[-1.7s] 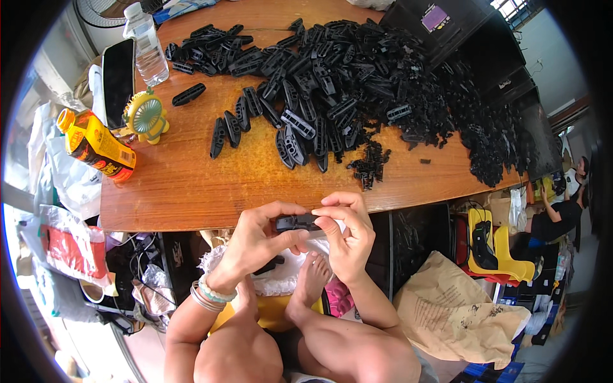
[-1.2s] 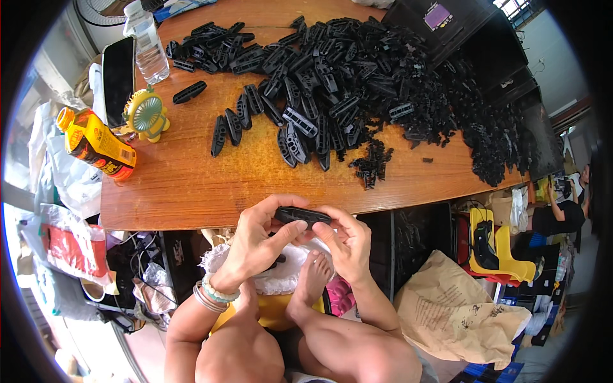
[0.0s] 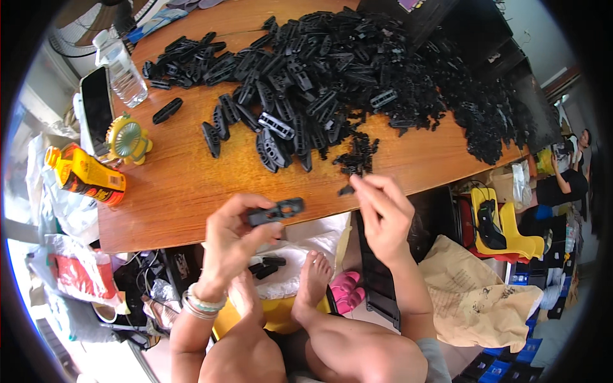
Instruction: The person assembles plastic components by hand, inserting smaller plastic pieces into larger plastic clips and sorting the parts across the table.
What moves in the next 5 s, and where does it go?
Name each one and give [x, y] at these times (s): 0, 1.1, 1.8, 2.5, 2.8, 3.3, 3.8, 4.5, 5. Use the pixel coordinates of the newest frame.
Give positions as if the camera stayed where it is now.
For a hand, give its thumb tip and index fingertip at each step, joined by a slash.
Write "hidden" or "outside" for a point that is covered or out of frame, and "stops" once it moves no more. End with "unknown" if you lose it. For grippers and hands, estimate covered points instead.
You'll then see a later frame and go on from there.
black plastic clip: [276, 212] [279, 234] [296, 242] hidden hidden hidden hidden hidden hidden
black plastic clip: [275, 148] [275, 148] [275, 148] [245, 168] [264, 203] [290, 219] [295, 216] [282, 226] [289, 230]
small black plastic insert: [346, 190] [294, 233] hidden hidden hidden hidden hidden hidden hidden
small black plastic insert: hidden hidden hidden [349, 175] [347, 173] [306, 215] [305, 218] [297, 225] hidden
left hand: [275, 225]/[268, 203] [291, 238]/[285, 221] [278, 216]/[279, 198] [240, 178]/[232, 164] [263, 209]/[247, 188] [291, 230]/[275, 210] [285, 227]/[278, 202] [289, 234]/[284, 218] [293, 237]/[291, 221]
right hand: [362, 195]/[357, 178] [306, 232]/[296, 222] [314, 246]/[312, 233] [346, 181]/[349, 169] [348, 179]/[348, 169] [313, 214]/[314, 204] [310, 221]/[305, 213] [306, 228]/[306, 221] [308, 228]/[310, 223]

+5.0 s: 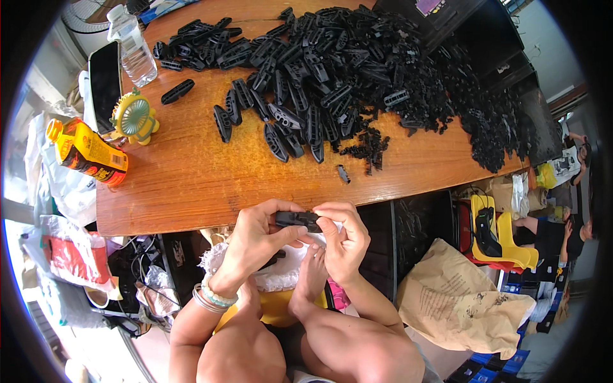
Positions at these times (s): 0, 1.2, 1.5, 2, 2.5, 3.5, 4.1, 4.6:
black plastic clip: [285, 116] [279, 135] [299, 181] [298, 209] [302, 214] hidden hidden hidden
black plastic clip: [275, 143] [275, 143] [275, 143] [275, 143] [275, 143] [285, 186] [298, 209] [289, 210]
small black plastic insert: [343, 173] [344, 172] [344, 185] [313, 208] hidden hidden hidden hidden
small black plastic insert: hidden hidden hidden hidden hidden [344, 167] [315, 204] hidden
left hand: [301, 228]/[300, 212] [283, 126]/[281, 119] [286, 181]/[284, 174] [297, 219]/[293, 194] [300, 222]/[293, 204] [277, 190]/[276, 179] [303, 223]/[298, 202] [292, 220]/[292, 204]
right hand: [317, 219]/[319, 214] [349, 175]/[354, 170] [342, 194]/[342, 177] [317, 213]/[320, 200] [315, 225]/[314, 209] [343, 173]/[346, 164] [319, 206]/[324, 201] [304, 217]/[307, 198]

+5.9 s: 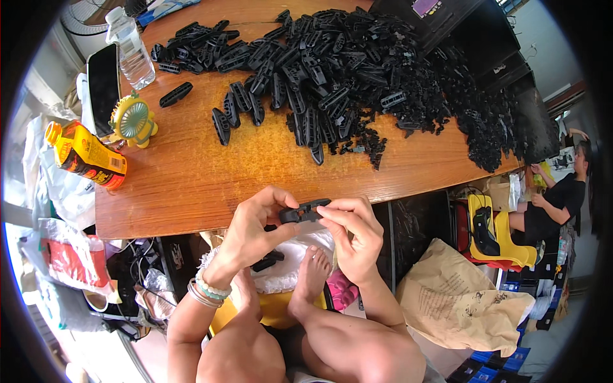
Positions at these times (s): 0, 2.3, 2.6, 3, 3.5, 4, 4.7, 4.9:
bunch of black plastic clips: [198, 49] [198, 49] [198, 49] [195, 57] [198, 64] [211, 61] [217, 51] [226, 52]
left hand: [295, 227]/[292, 206] [325, 190]/[334, 142] [324, 185]/[329, 137] [214, 17]/[197, 7] [223, 34]/[206, 29] [235, 28]/[221, 25] [231, 23]/[217, 23] [254, 31]/[240, 25]
right hand: [324, 219]/[324, 208] [281, 13]/[280, 6] [269, 33]/[272, 33] [268, 46]/[266, 41] [280, 47]/[272, 43] [282, 45]/[275, 43] [279, 47]/[270, 44] [279, 48]/[268, 44]

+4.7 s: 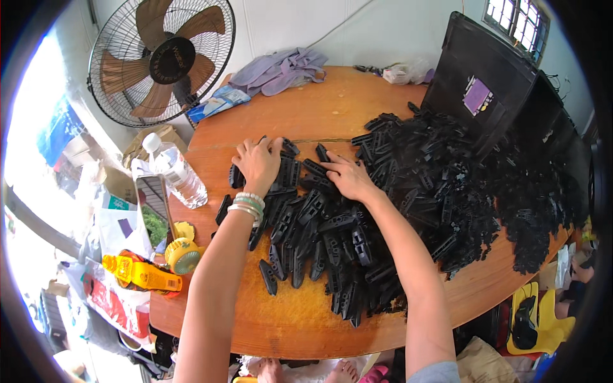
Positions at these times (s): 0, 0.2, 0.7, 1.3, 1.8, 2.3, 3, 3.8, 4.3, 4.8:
black plastic clip: hidden hidden hidden hidden hidden hidden [318, 319] [330, 348] [339, 344] [326, 369]
small black plastic insert: hidden hidden hidden hidden hidden hidden hidden [422, 276] [390, 331] [341, 370]
bunch of black plastic clips: [268, 172] [278, 171] [293, 195] [295, 203] [275, 205] [297, 217] [287, 230] stops
left hand: [280, 143]/[268, 138] [305, 149]/[291, 137] [312, 166]/[304, 163] [292, 158]/[283, 154] [263, 163]/[255, 163] [286, 198]/[277, 189] [307, 326]/[305, 320] [325, 354]/[323, 343] [331, 352]/[332, 338] [325, 377]/[327, 362]
right hand: [330, 171]/[322, 163] [330, 171]/[320, 164] [332, 178]/[324, 172] [314, 351]/[304, 331] [323, 344]/[315, 325] [324, 333]/[317, 317] [395, 264]/[400, 243] [418, 274]/[419, 272] [399, 332]/[398, 322] [347, 373]/[348, 366]

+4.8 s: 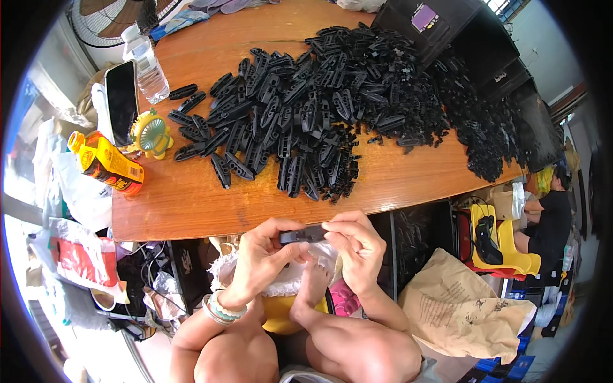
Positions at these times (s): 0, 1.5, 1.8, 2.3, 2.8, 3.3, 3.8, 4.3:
black plastic clip: [295, 177] [295, 177] [293, 182] [289, 190] [283, 208] [295, 222] [302, 237] [303, 240]
small black plastic insert: hidden hidden hidden hidden [344, 194] [329, 217] [312, 235] hidden
left hand: [304, 245]/[301, 226] [287, 228]/[291, 206] [285, 202]/[301, 181] [277, 202]/[276, 183] [278, 218]/[274, 202] [290, 231]/[288, 215] [301, 244]/[301, 227] [300, 244]/[296, 230]
right hand: [326, 234]/[325, 224] [321, 245]/[318, 236] [340, 201]/[338, 193] [337, 200]/[339, 193] [351, 200]/[351, 194] [336, 224]/[334, 215] [315, 235]/[317, 230] [313, 246]/[311, 234]

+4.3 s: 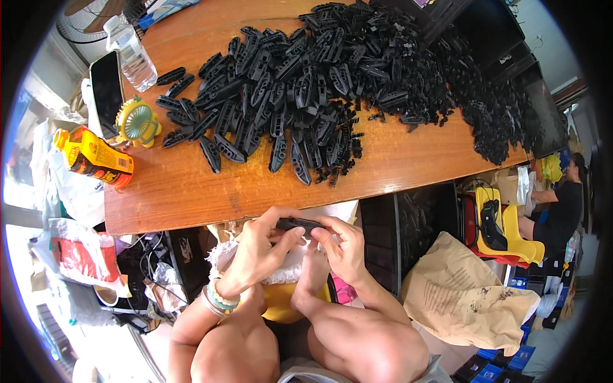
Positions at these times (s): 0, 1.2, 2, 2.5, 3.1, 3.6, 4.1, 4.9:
black plastic clip: [278, 153] [292, 215] hidden hidden hidden hidden hidden hidden
black plastic clip: [301, 165] [301, 165] [300, 172] [290, 191] [294, 214] [295, 221] hidden hidden
black plastic clip: [210, 154] [210, 154] [210, 154] [210, 154] [210, 154] [210, 154] [199, 154] [293, 224]
small black plastic insert: hidden [320, 179] [320, 179] [325, 199] [309, 211] hidden hidden hidden
small black plastic insert: hidden hidden hidden hidden hidden hidden [356, 172] [309, 221]
left hand: [297, 230]/[292, 215] [295, 225]/[290, 207] [284, 171]/[297, 153] [286, 204]/[285, 186] [296, 225]/[294, 207] [290, 226]/[285, 206] [200, 169]/[192, 160] [302, 244]/[294, 200]
right hand: [312, 232]/[309, 219] [308, 217]/[310, 207] [321, 200]/[319, 189] [334, 198]/[332, 186] [317, 215]/[317, 201] [312, 223]/[312, 209] [356, 173]/[362, 171] [309, 222]/[311, 220]

